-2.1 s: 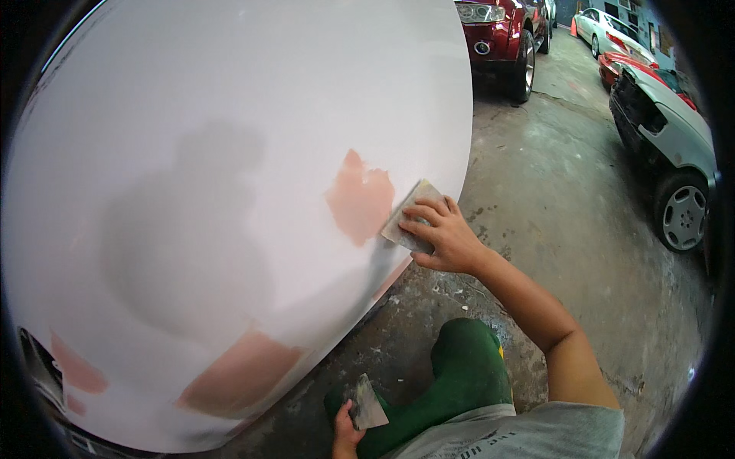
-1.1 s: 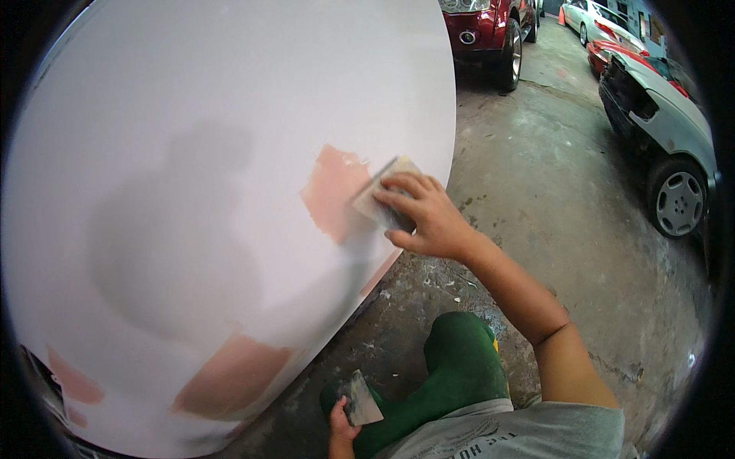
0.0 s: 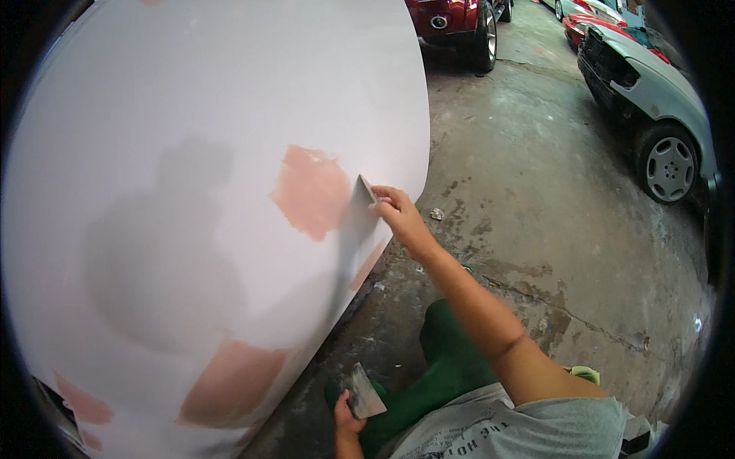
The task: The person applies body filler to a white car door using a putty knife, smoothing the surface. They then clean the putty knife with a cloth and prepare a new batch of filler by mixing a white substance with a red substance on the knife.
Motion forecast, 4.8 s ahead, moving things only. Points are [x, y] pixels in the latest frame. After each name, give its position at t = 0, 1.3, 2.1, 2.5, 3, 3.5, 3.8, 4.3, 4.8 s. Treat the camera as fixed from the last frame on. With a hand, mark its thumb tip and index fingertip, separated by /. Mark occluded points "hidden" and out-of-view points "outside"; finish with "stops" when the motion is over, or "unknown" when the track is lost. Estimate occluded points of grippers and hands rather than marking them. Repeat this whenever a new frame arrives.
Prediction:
pink-stained putty spreader: [369, 192] [406, 321] hidden hidden hidden hidden hidden hidden hidden
gray-green metal putty spreader: [364, 394] [379, 411] [146, 340] hidden hidden hidden hidden hidden hidden
left hand: [345, 391]/[356, 383] [362, 404]/[373, 398] [106, 314]/[149, 289] unknown
right hand: [374, 206]/[371, 190] [429, 309]/[397, 311] unknown

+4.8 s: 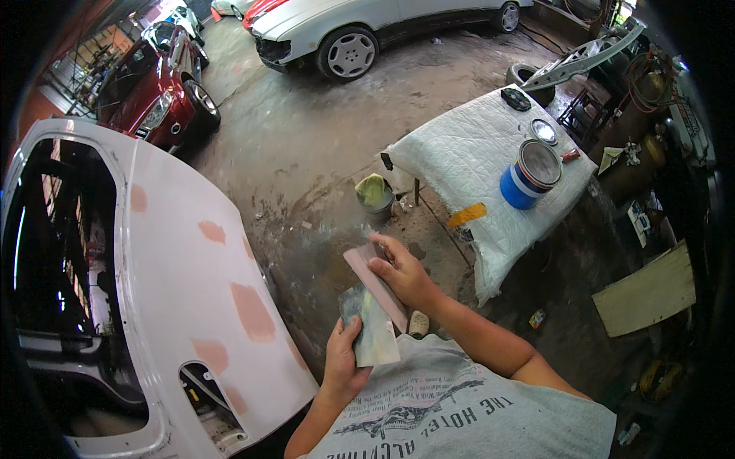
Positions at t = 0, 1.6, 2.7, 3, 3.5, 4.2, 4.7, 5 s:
pink-stained putty spreader: [374, 279] [362, 335] [378, 436] [386, 449] [391, 436] [427, 436] [534, 350] [527, 327]
gray-green metal putty spreader: [369, 326] [325, 314] [308, 448] [340, 457] outside outside outside [393, 426]
left hand: [355, 317]/[364, 306] [314, 321]/[315, 310] [299, 453]/[288, 438] outside/[320, 449] outside outside outside/[349, 457] [377, 429]/[361, 419]
right hand: [372, 263]/[371, 239] [381, 355]/[366, 349] [378, 435]/[376, 420] [408, 444]/[391, 443] [421, 436]/[400, 450] [428, 424]/[416, 419] [535, 343]/[536, 337] [538, 320]/[536, 318]

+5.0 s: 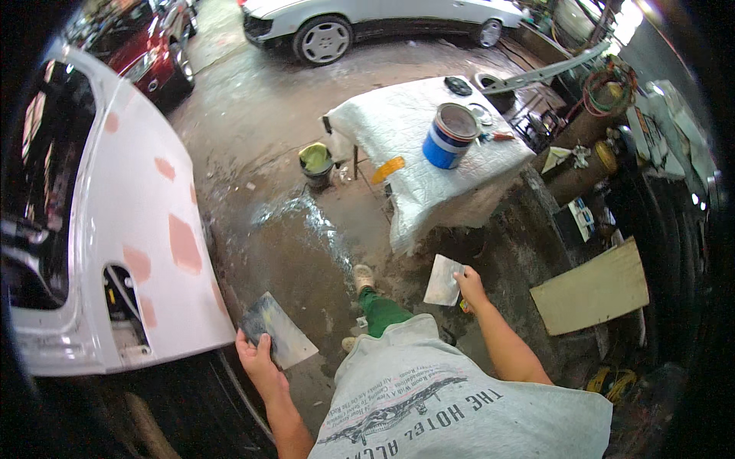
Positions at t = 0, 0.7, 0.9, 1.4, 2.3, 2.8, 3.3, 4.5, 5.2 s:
pink-stained putty spreader: [443, 281] [489, 210] [500, 196] [469, 177] [370, 215] [391, 247] [410, 275] [416, 299] [429, 301]
gray-green metal putty spreader: [277, 332] [410, 212] [418, 193] [432, 182] stops
dark rag: [458, 86] [458, 86] [458, 86] [458, 86] [458, 86] [458, 86] [464, 84] [435, 255] [456, 253]
left hand: [261, 334]/[248, 323] [395, 216]/[391, 213] [407, 197]/[397, 195] [457, 198]/[454, 198] [368, 215]/[378, 216] [397, 254]/[394, 265] [405, 267]/[404, 272] [440, 284]/[422, 277] [459, 289]/[436, 284]
right hand: [455, 274]/[454, 274] [505, 211]/[502, 209] [514, 197]/[512, 196] [490, 176]/[485, 176] [517, 148]/[499, 150] [454, 93]/[457, 90] [465, 82]/[468, 83] [432, 250]/[429, 261] [455, 254]/[449, 266]

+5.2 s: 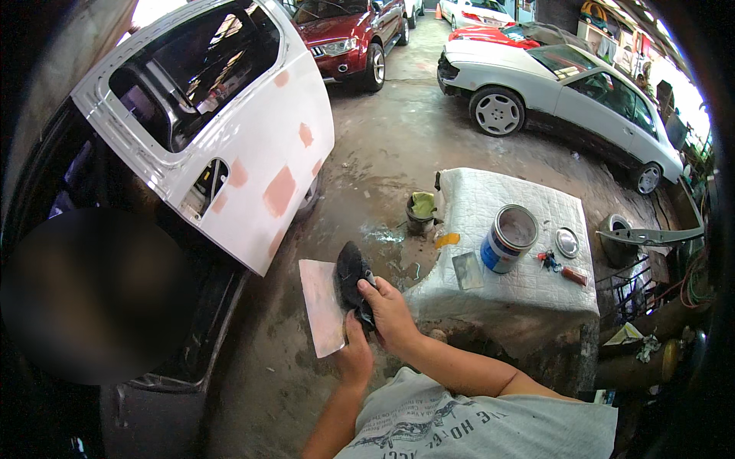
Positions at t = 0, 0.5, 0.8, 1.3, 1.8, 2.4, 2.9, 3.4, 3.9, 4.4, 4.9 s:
pink-stained putty spreader: [325, 305] [348, 344] [309, 332] [324, 325] [333, 351] [309, 338] [314, 346] [301, 336] [301, 337] [368, 367] [358, 370]
dark rag: [355, 282] [366, 273] [364, 305] [361, 322] [352, 293] [348, 323] [352, 321] [347, 337] [343, 333] [372, 349] [358, 377]
left hand: [351, 319]/[347, 306] [360, 350]/[370, 351] [324, 339]/[346, 345] [349, 333]/[352, 322] [350, 355]/[356, 350] [333, 346]/[333, 331] [349, 353]/[332, 339] [334, 345]/[334, 333] [329, 346]/[337, 338] [323, 375]/[327, 358] [387, 392]/[382, 375]
right hand: [358, 286]/[352, 293] [374, 258]/[368, 263] [370, 299]/[367, 287] [356, 316]/[343, 320] [358, 278]/[346, 291] [342, 300]/[334, 315] [347, 303]/[341, 316] [343, 325]/[341, 338] [340, 322]/[342, 332] [386, 355]/[395, 344] [372, 388]/[383, 370]

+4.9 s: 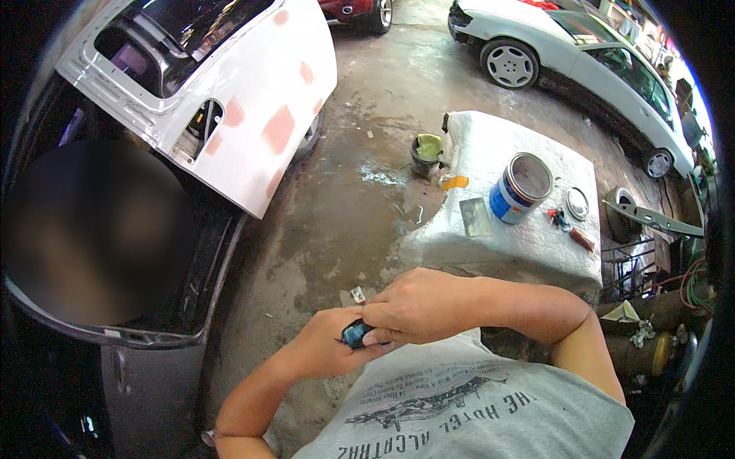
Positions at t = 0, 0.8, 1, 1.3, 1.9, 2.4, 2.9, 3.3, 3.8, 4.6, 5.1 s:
pink-stained putty spreader: [356, 321] [338, 325] [359, 331] [381, 337] [379, 339] [372, 331] [365, 323] [347, 321] [339, 304] [300, 293] [306, 313]
dark rag: [357, 334] [439, 243] [371, 285] [352, 322] [343, 331] [340, 324] [350, 310] [433, 264] [462, 288] [447, 294] [433, 294]
left hand: [390, 349]/[385, 328] [323, 328]/[333, 327] [349, 337]/[353, 335] [366, 338]/[371, 330] [370, 339]/[374, 326] [363, 332]/[367, 319] [357, 332]/[357, 320] [331, 327]/[342, 319] [321, 307]/[319, 295] [300, 315]/[296, 299] [299, 318]/[304, 320]
right hand: [373, 344]/[386, 323] [431, 233]/[445, 233] [388, 289]/[390, 272] [371, 320]/[366, 307] [362, 330]/[359, 314] [358, 322]/[355, 306] [363, 309]/[365, 294] [418, 253]/[420, 250] [463, 267]/[453, 268] [451, 270]/[444, 274] [435, 276]/[432, 276]

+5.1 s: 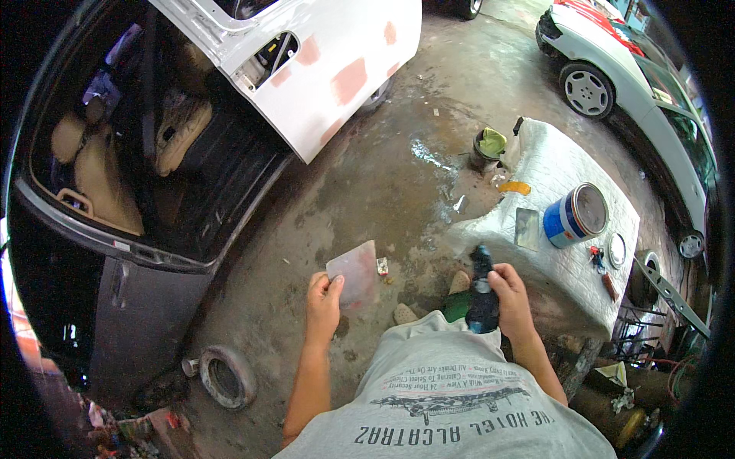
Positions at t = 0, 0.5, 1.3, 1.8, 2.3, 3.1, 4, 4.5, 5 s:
pink-stained putty spreader: [353, 275] [393, 252] [544, 263] [585, 271] stops
dark rag: [482, 293] [479, 302] [576, 306] [604, 336] [597, 272] [556, 206] [569, 221] [562, 278] [578, 320]
left hand: [338, 278]/[342, 280] [357, 261]/[370, 256] [502, 264]/[503, 260] [563, 275]/[561, 270] [560, 206]/[578, 218] [553, 204]/[546, 203] [547, 185]/[566, 181] [511, 220]/[505, 224] [513, 242]/[508, 252]
right hand: [490, 276]/[486, 274] [480, 290]/[482, 287] [581, 298]/[579, 297] [609, 331]/[608, 333] [600, 267]/[598, 256] [561, 212]/[558, 217] [571, 232]/[569, 227] [565, 262]/[557, 256] [581, 320]/[585, 318]

